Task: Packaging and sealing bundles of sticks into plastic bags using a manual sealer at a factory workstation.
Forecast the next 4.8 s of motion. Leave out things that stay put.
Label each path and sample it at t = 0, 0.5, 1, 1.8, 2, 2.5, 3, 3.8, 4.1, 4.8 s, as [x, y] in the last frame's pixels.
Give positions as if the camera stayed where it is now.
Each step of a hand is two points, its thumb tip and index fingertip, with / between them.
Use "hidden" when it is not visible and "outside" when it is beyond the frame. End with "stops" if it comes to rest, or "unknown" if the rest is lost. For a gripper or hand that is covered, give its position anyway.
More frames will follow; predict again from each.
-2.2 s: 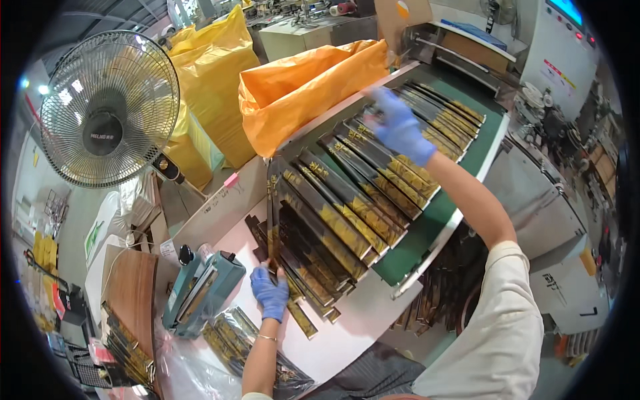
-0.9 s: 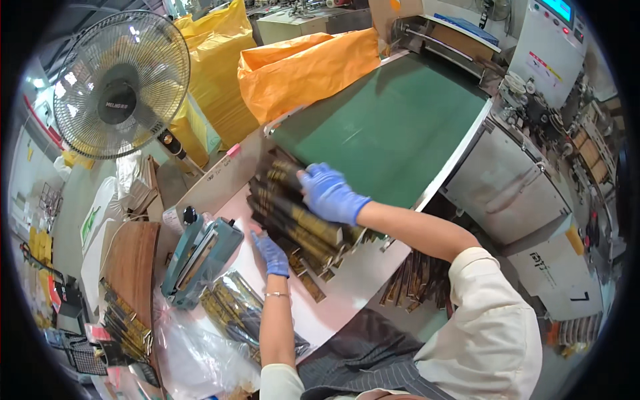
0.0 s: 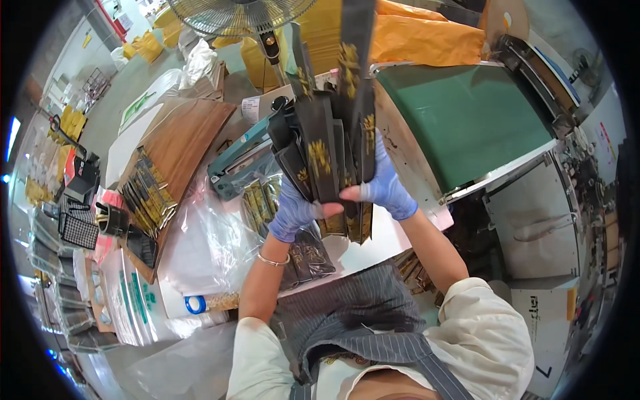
bundle of black and gold stick packets: [332, 150] [342, 199] [350, 303] [333, 319] [360, 298] [331, 227] [336, 214] [299, 200] [284, 211] [314, 292]
small clear plastic bag: [220, 235] [220, 235] [220, 235] [275, 251] [347, 272] [333, 223] [338, 203] [299, 200] [284, 211] [306, 292]
sealed bag of stick packets: [285, 232] [285, 232] [285, 232] [285, 232] [285, 232] [285, 232] [285, 232] [285, 232] [285, 232] [317, 308]
teal manual heat sealer: [245, 158] [245, 158] [245, 158] [245, 158] [245, 158] [245, 158] [245, 158] [264, 148] [253, 157] [252, 164]
left hand: [340, 207]/[324, 159] [353, 252]/[296, 159] [332, 290]/[346, 276] [298, 286]/[300, 276] [348, 326]/[361, 319] [271, 192]/[272, 168] [334, 222]/[313, 190] [273, 182]/[270, 175] [258, 187]/[261, 183] [324, 308]/[290, 285]
right hand: [344, 195]/[355, 127] [363, 243]/[367, 140] [323, 256]/[314, 250] [317, 268]/[306, 268] [387, 303]/[374, 296] [391, 209]/[393, 205] [336, 190]/[342, 183] [292, 116]/[293, 112] [282, 114]/[280, 113] [337, 313]/[335, 286]

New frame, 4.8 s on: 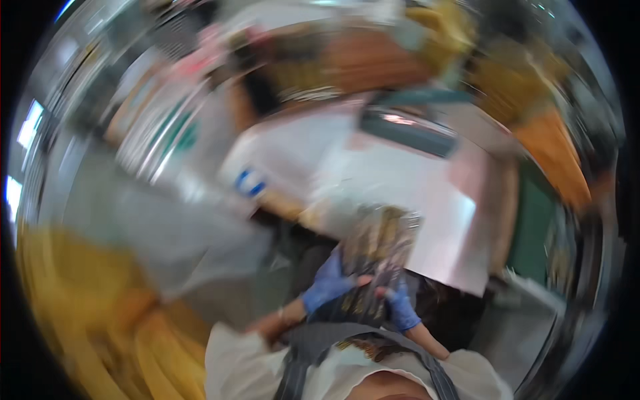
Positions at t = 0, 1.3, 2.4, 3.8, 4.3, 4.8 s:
bundle of black and gold stick packets: [372, 260] [114, 224] [173, 251] [169, 251] [169, 251] hidden
small clear plastic bag: [372, 255] [109, 217] [172, 251] [169, 251] [169, 251] hidden
sealed bag of stick packets: [370, 275] [139, 192] [163, 268] hidden hidden hidden
large translucent plastic sack: [170, 235] [220, 272] [182, 241] [182, 219] stops
small clear plastic bag: hidden hidden hidden [296, 165] [315, 158] [346, 162]
left hand: [372, 279]/[349, 240] [136, 242]/[140, 225] [115, 210]/[114, 197] [344, 184]/[339, 183] [349, 194]/[344, 180] [337, 198]/[351, 175]
right hand: [379, 290]/[386, 267] [158, 246]/[149, 204] [222, 277]/[223, 267] [352, 189]/[352, 188] [358, 193]/[359, 197] [366, 163]/[389, 137]

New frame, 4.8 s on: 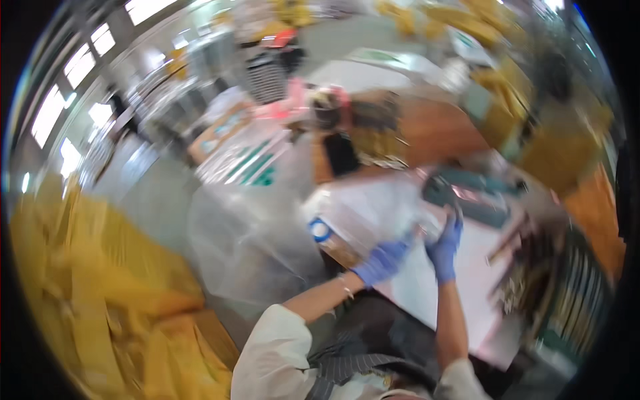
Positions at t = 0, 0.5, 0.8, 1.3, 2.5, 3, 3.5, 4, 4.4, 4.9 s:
bundle of black and gold stick packets: [555, 280] [555, 280] [547, 281] [502, 261] [485, 270] [456, 305] [406, 345] [390, 333] [407, 346] [475, 247]
small clear plastic bag: [410, 225] [399, 226] [399, 226] [399, 226] [399, 226] [399, 226] [391, 226] [399, 231] [435, 302] [474, 265]
left hand: [397, 256]/[413, 237] [484, 252]/[488, 231] [500, 283]/[507, 264] [511, 251]/[492, 229] [444, 319]/[467, 285] [465, 308]/[480, 274] [381, 257]/[385, 247] [379, 289]/[384, 283] [380, 347]/[387, 351] [438, 208]/[451, 196]
right hand: [427, 228]/[450, 206] [542, 280]/[557, 265] [596, 301]/[597, 302] [544, 252]/[549, 255] [471, 317]/[513, 264] [469, 299]/[495, 255] [424, 290]/[415, 290] [416, 287]/[428, 243] [432, 358]/[427, 349] [503, 269]/[508, 267]

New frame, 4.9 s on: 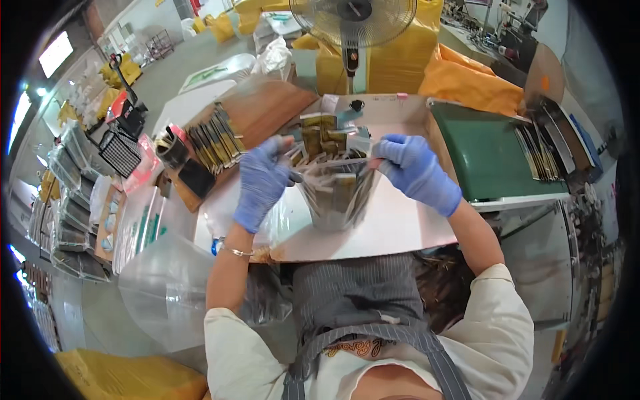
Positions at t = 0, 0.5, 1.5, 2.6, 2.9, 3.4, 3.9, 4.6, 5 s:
teal manual heat sealer: [335, 125] [335, 125] [316, 139] [336, 137] stops
bundle of black and gold stick packets: [335, 175] [329, 188] [332, 183] [333, 204] stops
small clear plastic bag: [337, 188] [330, 186] [333, 185] [333, 204] stops
bundle of black and gold stick packets: [538, 152] [538, 152] [538, 152] [538, 152] [538, 152] [538, 152] [538, 152] [538, 152] [472, 176]
small clear plastic bag: hidden hidden hidden [278, 186] [281, 195] [323, 184] stops
left hand: [282, 165]/[288, 150] [307, 168]/[305, 161] [319, 191]/[314, 191] [242, 216]/[243, 214] [246, 208]/[235, 192] [384, 185]/[382, 169] [394, 162]/[386, 151] [401, 163]/[391, 149] [430, 162]/[414, 150]
right hand: [363, 175]/[367, 171] [340, 166]/[343, 152] [355, 111]/[352, 111] [289, 216]/[291, 208] [293, 220]/[298, 214] [419, 242]/[426, 233] [427, 242]/[435, 231] [516, 157]/[524, 140] [543, 152]/[552, 155]

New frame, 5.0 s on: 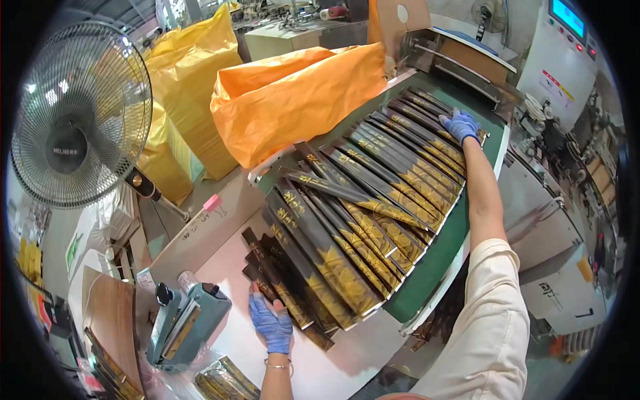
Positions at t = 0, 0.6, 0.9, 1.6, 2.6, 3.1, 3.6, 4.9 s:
bundle of black and gold stick packets: [365, 210] [298, 274] [289, 292] [246, 377] outside outside [330, 382] [246, 375]
small clear plastic bag: outside outside outside outside outside outside [309, 390] [227, 380]
left hand: [279, 298]/[256, 286] [258, 304]/[238, 292] [255, 295]/[231, 299] outside/[181, 397] outside outside outside [250, 382]/[223, 358]
right hand: [443, 116]/[457, 108] [321, 246]/[326, 228] [291, 254]/[310, 230] outside/[229, 367] outside outside/[216, 390] [309, 329]/[296, 325] [158, 335]/[159, 327]

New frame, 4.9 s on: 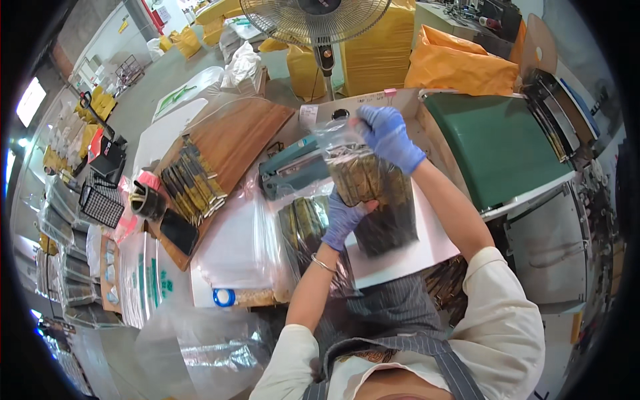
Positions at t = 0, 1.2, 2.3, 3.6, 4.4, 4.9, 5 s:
teal manual heat sealer: [295, 166] [316, 164] [315, 154] stops
large translucent plastic sack: [200, 350] hidden [219, 374] [207, 351] stops
bundle of black and gold stick packets: [310, 240] [310, 240] [97, 325] [215, 351] stops
small clear plastic bag: [310, 240] [310, 240] [88, 309] [215, 351] stops
bundle of black and gold stick packets: [375, 200] [343, 220] [99, 361] [215, 351] stops
small clear plastic bag: [370, 190] [343, 220] [86, 346] [215, 351] stops
small clear plastic bag: hidden hidden hidden [255, 246] [274, 233] [264, 232] [264, 232]
left hand: [379, 204]/[365, 180] [317, 200]/[318, 193] [158, 362]/[145, 352] [269, 228]/[267, 227] [274, 256]/[273, 234] [365, 295]/[360, 270] [369, 262]/[360, 241]
right hand: [357, 127]/[361, 123] [352, 129]/[355, 126] [146, 366]/[124, 323] [291, 271]/[291, 264] [289, 225]/[288, 200] [403, 252]/[406, 240] [428, 246]/[429, 239]

